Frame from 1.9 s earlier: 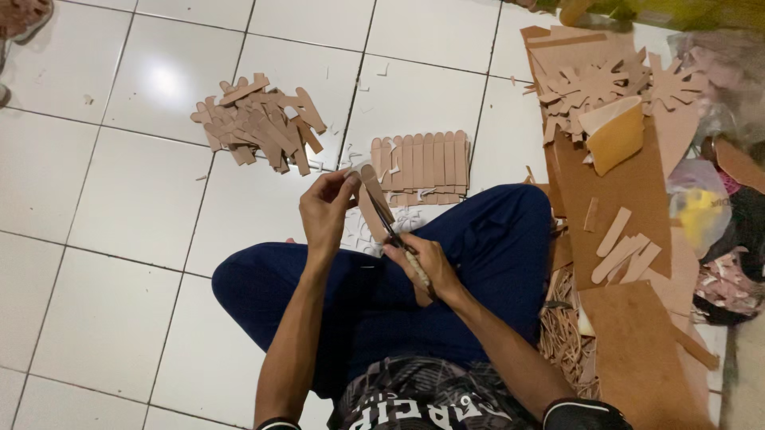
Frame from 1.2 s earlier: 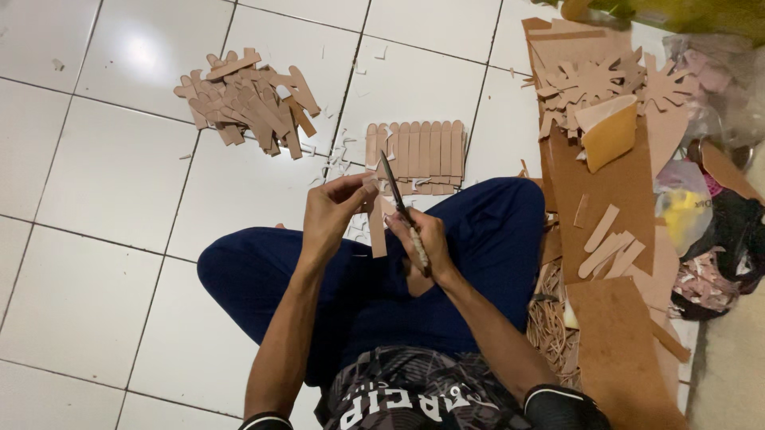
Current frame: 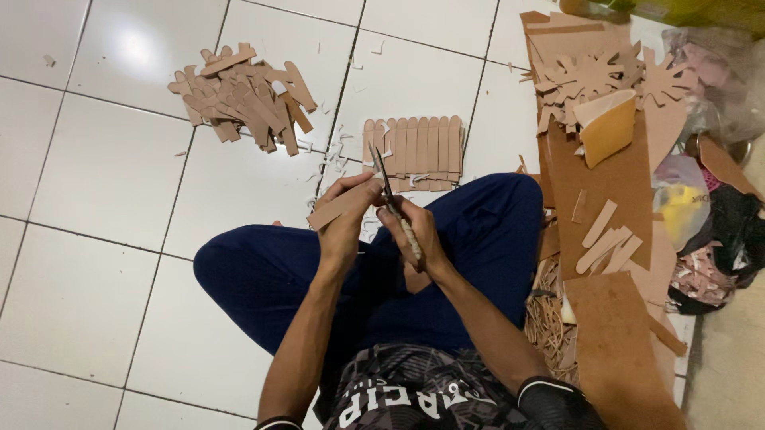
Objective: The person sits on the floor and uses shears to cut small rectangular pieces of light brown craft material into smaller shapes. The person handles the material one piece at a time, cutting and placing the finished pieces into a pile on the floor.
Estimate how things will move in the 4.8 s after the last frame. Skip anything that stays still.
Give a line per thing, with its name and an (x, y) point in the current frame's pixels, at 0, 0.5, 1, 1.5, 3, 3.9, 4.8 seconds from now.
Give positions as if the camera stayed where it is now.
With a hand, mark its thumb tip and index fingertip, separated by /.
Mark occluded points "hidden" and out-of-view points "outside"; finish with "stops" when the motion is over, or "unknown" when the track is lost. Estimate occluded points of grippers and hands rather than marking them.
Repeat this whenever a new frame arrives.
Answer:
metal shears with wrapped handles: (392, 204) (389, 212) (387, 211) (394, 213) (382, 210) (460, 219) (443, 213)
light brown round-ended strip: (342, 205) (332, 161) (336, 149) (337, 145) hidden hidden hidden
left hand: (374, 187)/(374, 176) (362, 186)/(355, 175) (359, 183)/(352, 165) (352, 184)/(345, 160) (322, 197)/(315, 189) (360, 185)/(357, 178) (382, 199)/(370, 184)
right hand: (382, 211)/(377, 203) (379, 222)/(384, 226) (377, 220)/(378, 227) (383, 219)/(390, 235) (366, 213)/(376, 227) (447, 224)/(438, 228) (426, 213)/(424, 224)

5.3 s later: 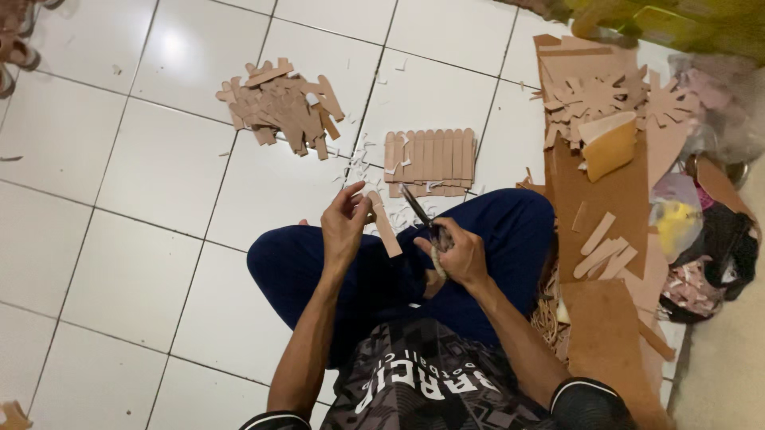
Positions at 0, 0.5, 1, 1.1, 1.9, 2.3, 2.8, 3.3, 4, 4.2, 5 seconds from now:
metal shears with wrapped handles: (428, 223) (425, 224) (418, 238) (420, 242) (418, 220) (412, 219) (412, 214) (408, 213) (406, 222) (416, 215) (421, 217)
light brown round-ended strip: (385, 225) (379, 223) (389, 215) (399, 221) (380, 221) (390, 241) (372, 219) (348, 191) (352, 161) (360, 159) (388, 184)
left hand: (366, 198)/(362, 183) (365, 194)/(360, 181) (363, 188)/(360, 175) (374, 194)/(371, 182) (373, 196)/(370, 182) (388, 206)/(386, 191) (394, 212)/(375, 181) (385, 196)/(372, 174) (371, 193)/(362, 171) (363, 188)/(354, 164) (365, 195)/(364, 182)
right hand: (416, 241)/(432, 224) (418, 243)/(435, 217) (406, 251)/(408, 241) (402, 244)/(405, 233) (404, 230)/(408, 226) (400, 232)/(403, 219) (399, 221)/(403, 232) (396, 223)/(397, 227) (397, 231)/(409, 246) (400, 226)/(412, 228) (406, 234)/(427, 204)

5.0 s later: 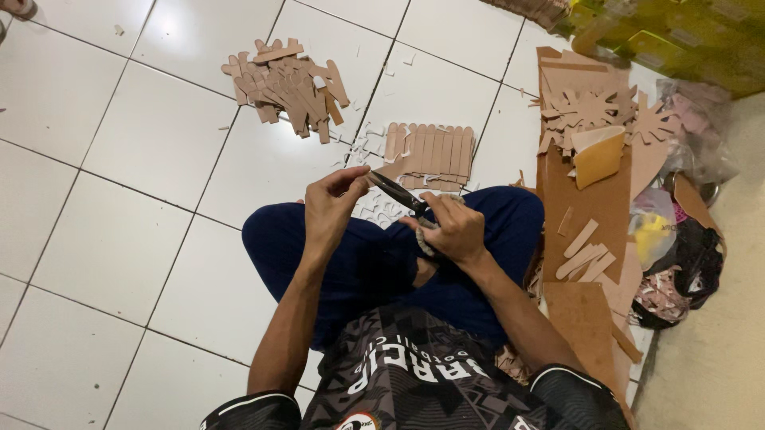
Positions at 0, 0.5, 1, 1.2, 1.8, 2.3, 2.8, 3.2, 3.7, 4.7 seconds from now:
metal shears with wrapped handles: (418, 207) (424, 212) (431, 205) (454, 206) (443, 209) (433, 208) (430, 211) (411, 216) (407, 212) (429, 203)
light brown round-ended strip: (390, 171) (388, 200) (364, 211) (347, 183) hidden hidden hidden hidden hidden hidden
sheet of joined light brown strips: (430, 150) (430, 150) (430, 150) (430, 150) (430, 150) (436, 152) (422, 146) (416, 151) (414, 153) (412, 182)
left hand: (367, 179)/(366, 167) (364, 181)/(357, 165) (352, 180)/(350, 172) (337, 145)/(330, 132) (381, 160)/(373, 149) (399, 134)/(390, 125) (384, 145)/(389, 123) (379, 154)/(381, 134) (377, 150)/(378, 138) (368, 167)/(371, 157)
right hand: (402, 222)/(426, 195) (409, 226)/(430, 199) (418, 217)/(427, 207) (444, 209)/(435, 217) (434, 214)/(426, 220) (421, 211)/(415, 219) (420, 219)/(416, 227) (400, 227)/(409, 220) (397, 219)/(398, 225) (415, 215)/(424, 199)

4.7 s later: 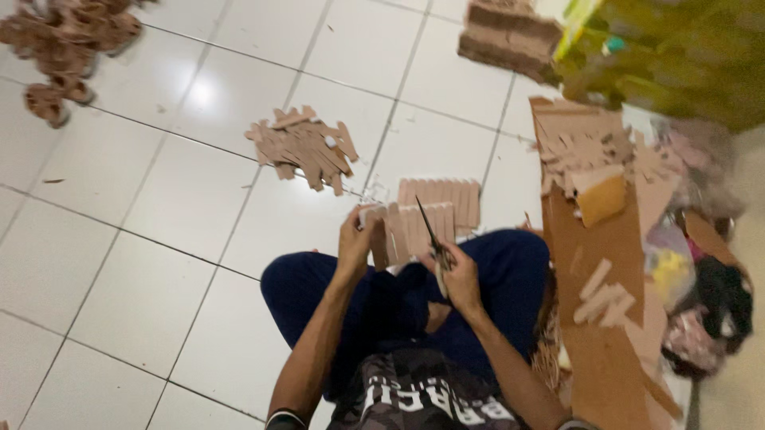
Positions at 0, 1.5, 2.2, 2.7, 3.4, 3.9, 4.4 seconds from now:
metal shears with wrapped handles: (436, 247) (405, 250) (409, 242) (415, 246) (413, 244) (416, 251) (417, 260)
light brown round-ended strip: hidden (379, 225) (393, 229) (387, 229) (389, 268) (378, 255) (365, 232)
light brown round-ended strip: hidden (389, 210) (406, 215) hidden hidden hidden hidden
light brown round-ended strip: hidden (400, 204) (419, 215) hidden hidden hidden hidden
left hand: (376, 216)/(378, 206) (360, 194)/(356, 186) (382, 212)/(379, 202) (381, 215)/(379, 200) (391, 231)/(391, 216) (404, 241)/(391, 219) (397, 240)/(386, 227)
right hand: (423, 260)/(431, 244) (394, 258)/(398, 259) (395, 251)/(396, 247) (402, 250)/(404, 253) (401, 254)/(404, 245) (407, 257)/(409, 266) (408, 269)/(411, 278)

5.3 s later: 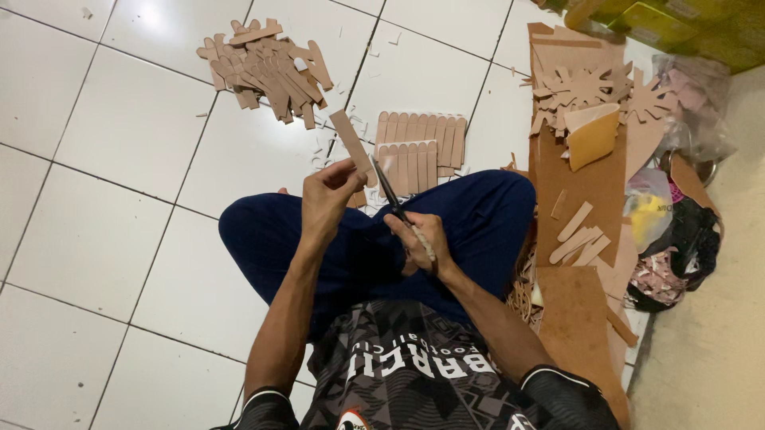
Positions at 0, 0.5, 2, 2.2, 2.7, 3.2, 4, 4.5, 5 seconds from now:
metal shears with wrapped handles: (398, 211) (410, 204) (439, 206) (439, 203) (441, 209) (448, 217) (447, 211) (441, 206) (435, 203)
light brown round-ended strip: (353, 146) (358, 143) (376, 180) (362, 165) (268, 87) hidden hidden hidden hidden
left hand: (364, 175)/(360, 160) (361, 179)/(349, 155) (359, 174)/(364, 164) (351, 158)/(352, 145) (274, 88)/(257, 71) (311, 85)/(301, 66) (337, 127)/(334, 122) (359, 161)/(344, 149) (356, 161)/(342, 149)
right hand: (387, 219)/(396, 235) (396, 218)/(420, 199) (427, 209)/(419, 214) (428, 210)/(420, 215) (431, 213)/(422, 216) (437, 222)/(428, 222) (435, 214)/(427, 215) (429, 207)/(421, 209) (423, 207)/(417, 210)

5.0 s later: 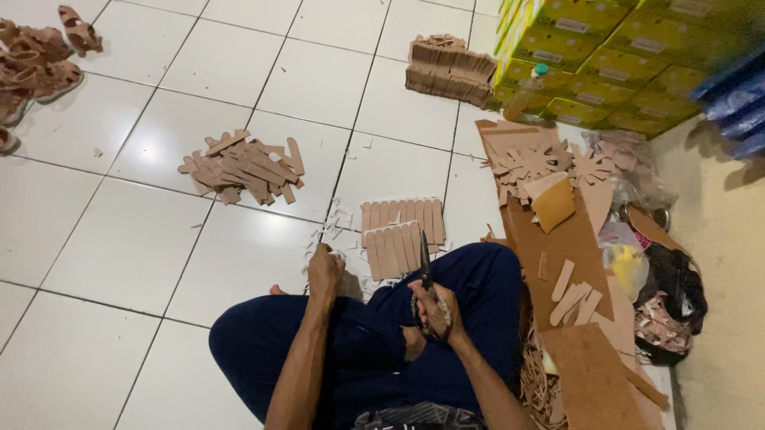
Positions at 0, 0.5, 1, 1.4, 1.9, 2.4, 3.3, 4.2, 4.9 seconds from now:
metal shears with wrapped handles: (427, 281) (393, 268) (379, 269) (365, 274) (368, 274) (379, 297) (386, 282) (380, 284) (379, 292)
light brown round-ended strip: (348, 275) (352, 267) (355, 266) (344, 273) (346, 270) (356, 265) (365, 296) (339, 284) (325, 245)
light brown round-ended strip: (354, 267) (356, 254) (359, 253) (349, 262) (351, 257) (362, 247) hidden hidden hidden
left hand: (345, 251)/(331, 241) (341, 239)/(338, 232) (344, 239)/(343, 232) (330, 246)/(326, 240) (332, 244)/(327, 239) (338, 235)/(333, 229) (362, 261)/(357, 250) (363, 268)/(357, 258) (349, 264)/(341, 256)
right hand: (416, 287)/(410, 290) (380, 273)/(382, 281) (367, 275)/(367, 280) (351, 282)/(355, 284) (357, 280)/(356, 283) (374, 307)/(374, 298) (379, 293)/(379, 286) (371, 290)/(370, 292) (369, 298)/(373, 306)

